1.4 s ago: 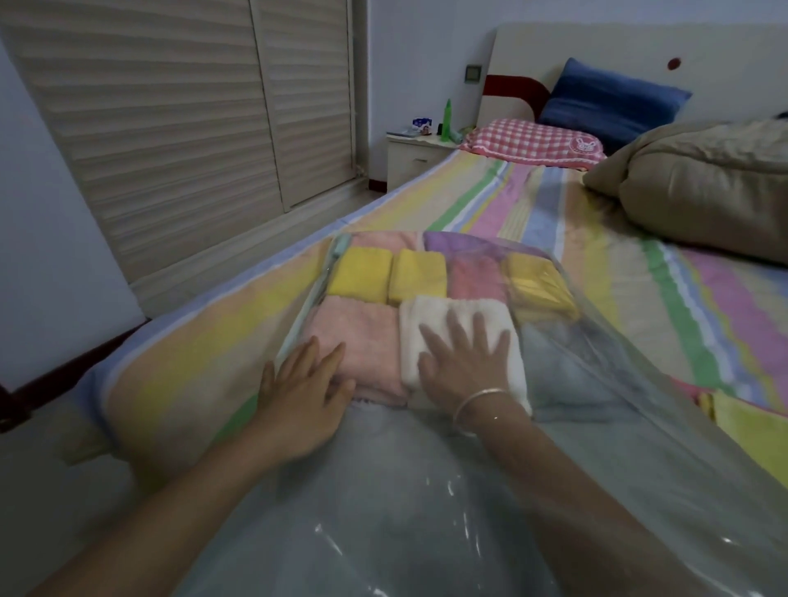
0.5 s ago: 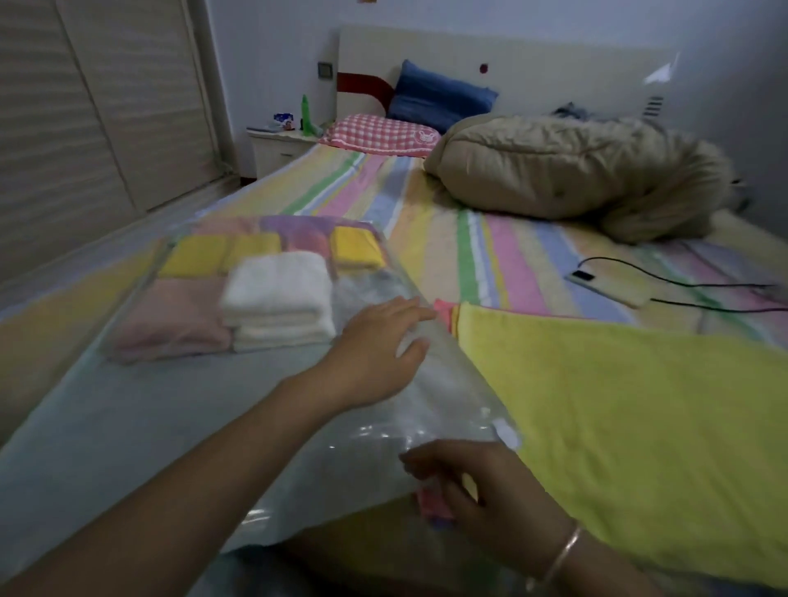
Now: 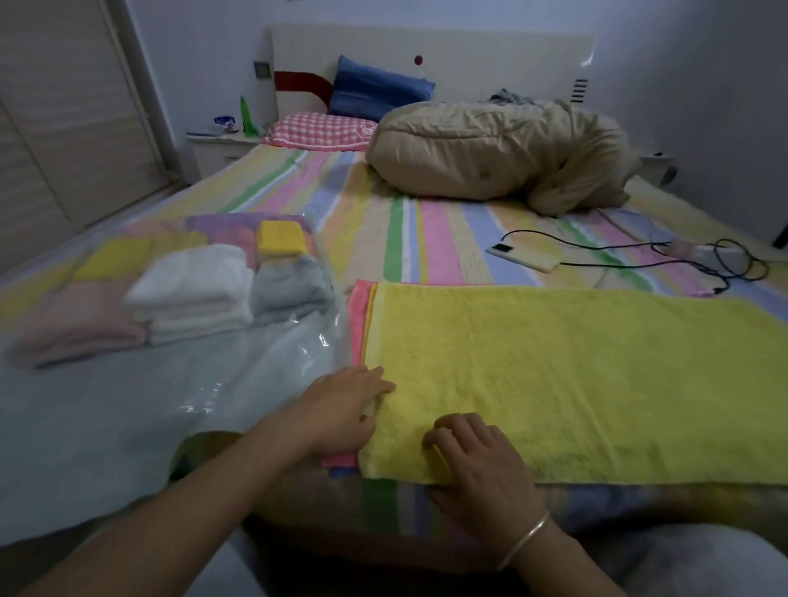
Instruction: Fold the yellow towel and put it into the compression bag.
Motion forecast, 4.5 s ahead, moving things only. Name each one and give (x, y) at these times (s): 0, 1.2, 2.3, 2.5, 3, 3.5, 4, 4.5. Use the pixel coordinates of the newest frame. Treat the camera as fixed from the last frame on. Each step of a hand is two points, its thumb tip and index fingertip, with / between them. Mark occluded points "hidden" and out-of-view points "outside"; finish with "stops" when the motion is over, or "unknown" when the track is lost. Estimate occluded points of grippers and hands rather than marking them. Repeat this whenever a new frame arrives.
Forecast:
light yellow towel: (579, 382) (571, 353) (505, 377) (512, 380) (519, 383) (523, 385) (516, 386) (507, 378)
left hand: (374, 413)/(399, 378) (412, 373)/(412, 381) (395, 427)/(442, 408) (387, 438)/(431, 438) (452, 344)/(438, 348) (486, 305)/(491, 301) (446, 309)/(448, 285) (404, 315)/(403, 276)
right hand: (427, 504)/(428, 452) (764, 414)/(769, 408) (533, 396)/(526, 379) (547, 386)/(541, 346) (500, 477)/(466, 443) (463, 453)/(447, 422) (453, 478)/(418, 438) (427, 487)/(377, 441)

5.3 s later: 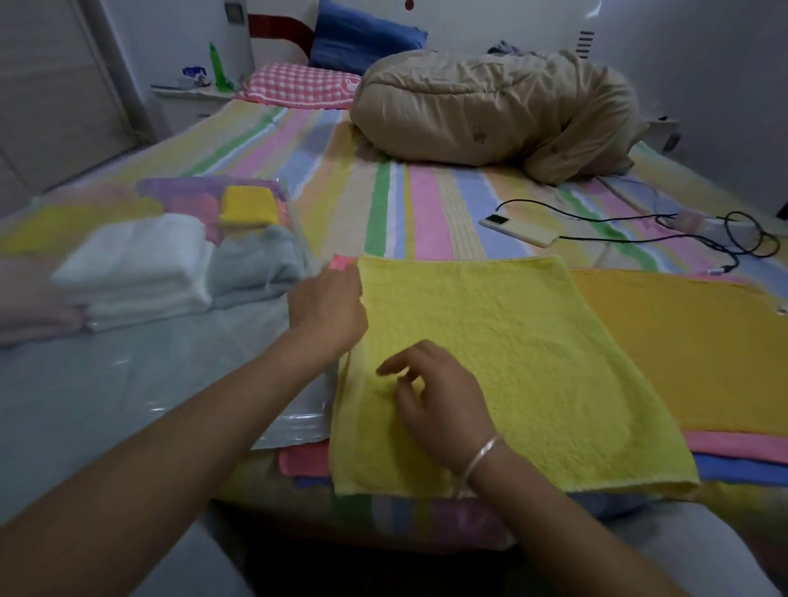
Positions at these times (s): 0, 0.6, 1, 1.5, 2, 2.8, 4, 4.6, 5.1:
light yellow towel: (499, 369) (497, 363) (490, 373) (490, 373) (492, 374) (473, 316) (456, 291) (408, 298) (429, 305)
left hand: (350, 291)/(356, 282) (344, 368)/(335, 380) (336, 374)/(337, 346) (575, 503)/(557, 443) (559, 479)/(555, 440) (380, 262)/(374, 268) (472, 268)/(480, 264) (374, 272)/(369, 264) (401, 263)/(400, 221)
right hand: (400, 378)/(380, 373) (359, 323)/(364, 333) (455, 346)/(434, 337) (677, 451)/(656, 393) (688, 405)/(659, 387) (602, 272)/(597, 284) (498, 223)/(499, 232) (442, 257)/(450, 251) (455, 290)/(461, 307)

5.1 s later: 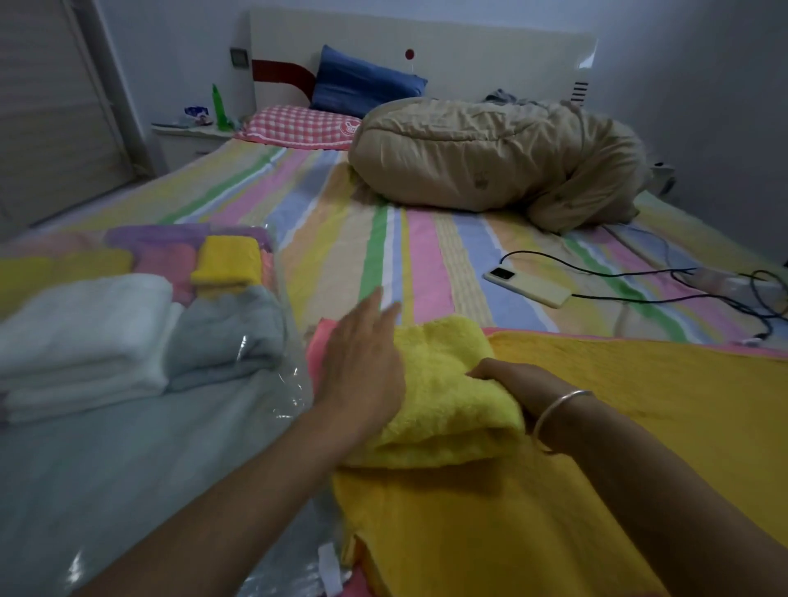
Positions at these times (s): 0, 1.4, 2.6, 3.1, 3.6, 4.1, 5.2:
clear compression bag: (123, 406) (123, 406) (99, 392) (93, 411) (147, 411) stops
light yellow towel: (431, 394) (455, 406) outside outside outside outside outside
left hand: (398, 343)/(397, 290) outside outside outside outside outside outside
right hand: (463, 376)/(469, 393) (428, 486)/(481, 433) outside outside outside outside outside

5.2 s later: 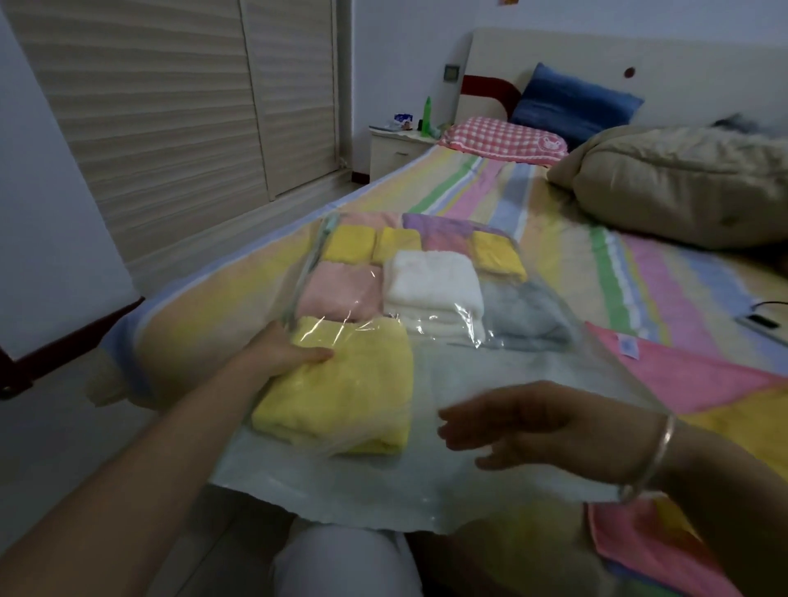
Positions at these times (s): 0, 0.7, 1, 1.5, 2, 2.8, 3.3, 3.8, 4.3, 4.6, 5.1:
clear compression bag: (425, 357) (428, 360) (425, 356) (436, 296) (438, 284) stops
light yellow towel: (341, 384) (387, 286) stops
golden yellow textured towel: (745, 455) (745, 455) (745, 455) (745, 455) (745, 455) (745, 455) (745, 455) outside outside (758, 474) outside
left hand: (334, 354)/(300, 326) (315, 284)/(300, 312) (349, 294)/(328, 258) (380, 244)/(366, 210) (470, 234)/(462, 218) (732, 479)/(724, 442) (753, 446)/(750, 396) outside (624, 503)/(683, 490) (639, 544)/(691, 541) (680, 433)/(707, 442)
right hand: (492, 455)/(447, 425) (510, 293)/(520, 283) (512, 286)/(543, 275) (510, 247)/(530, 232) (497, 262)/(511, 244) outside outside outside outside outside/(787, 564) (764, 593)/(737, 544)

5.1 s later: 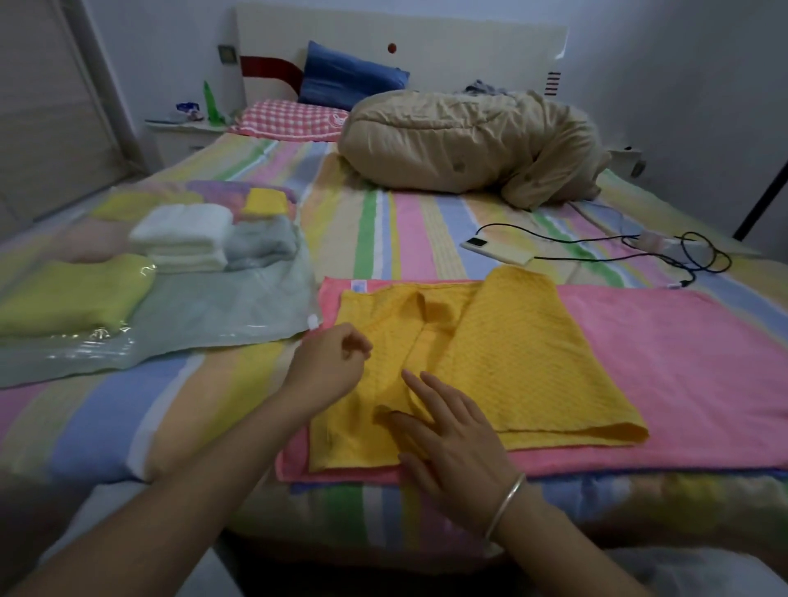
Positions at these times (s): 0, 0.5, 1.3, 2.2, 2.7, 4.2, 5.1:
golden yellow textured towel: (474, 369) (487, 369) (460, 369) (450, 370) (459, 393) (446, 411) (457, 403)
left hand: (358, 351)/(373, 352) (443, 314)/(455, 301) (351, 318)/(355, 298) (432, 407)/(424, 358) (402, 315)/(400, 307) (354, 303)/(355, 287) (317, 455)/(340, 436)
right hand: (403, 454)/(396, 424) (413, 447)/(401, 416) (380, 474)/(346, 440) (601, 415)/(611, 401) (551, 330)/(561, 334) (522, 293)/(520, 286) (628, 458)/(620, 433)

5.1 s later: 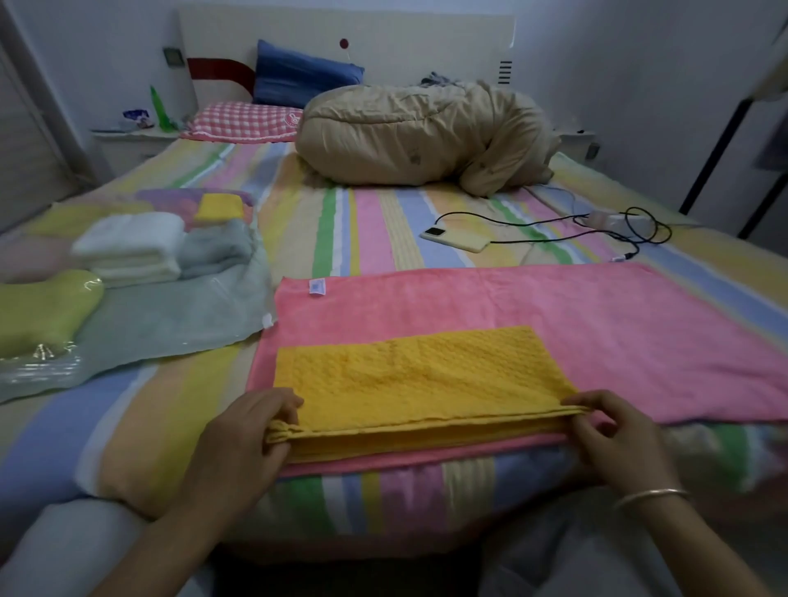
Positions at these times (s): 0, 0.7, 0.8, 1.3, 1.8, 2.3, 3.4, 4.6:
clear compression bag: (123, 293) (123, 293) (123, 293) (123, 293) (123, 293) (123, 293) (123, 293) (143, 293)
golden yellow textured towel: (419, 388) (415, 392) (418, 393) (379, 392) (356, 391) (345, 393) (330, 366) (188, 343)
left hand: (277, 452)/(294, 430) (425, 352)/(423, 313) (441, 373)/(424, 336) (342, 319)/(367, 325) (313, 368)/(308, 355) (294, 367)/(274, 336) (154, 369)/(160, 356) (45, 399)/(39, 372)
right hand: (574, 422)/(564, 399) (540, 361)/(559, 397) (537, 369)/(552, 397) (396, 320)/(402, 301) (415, 361)/(401, 346) (368, 382)/(394, 337) (316, 385)/(339, 357) (203, 377)/(200, 346)

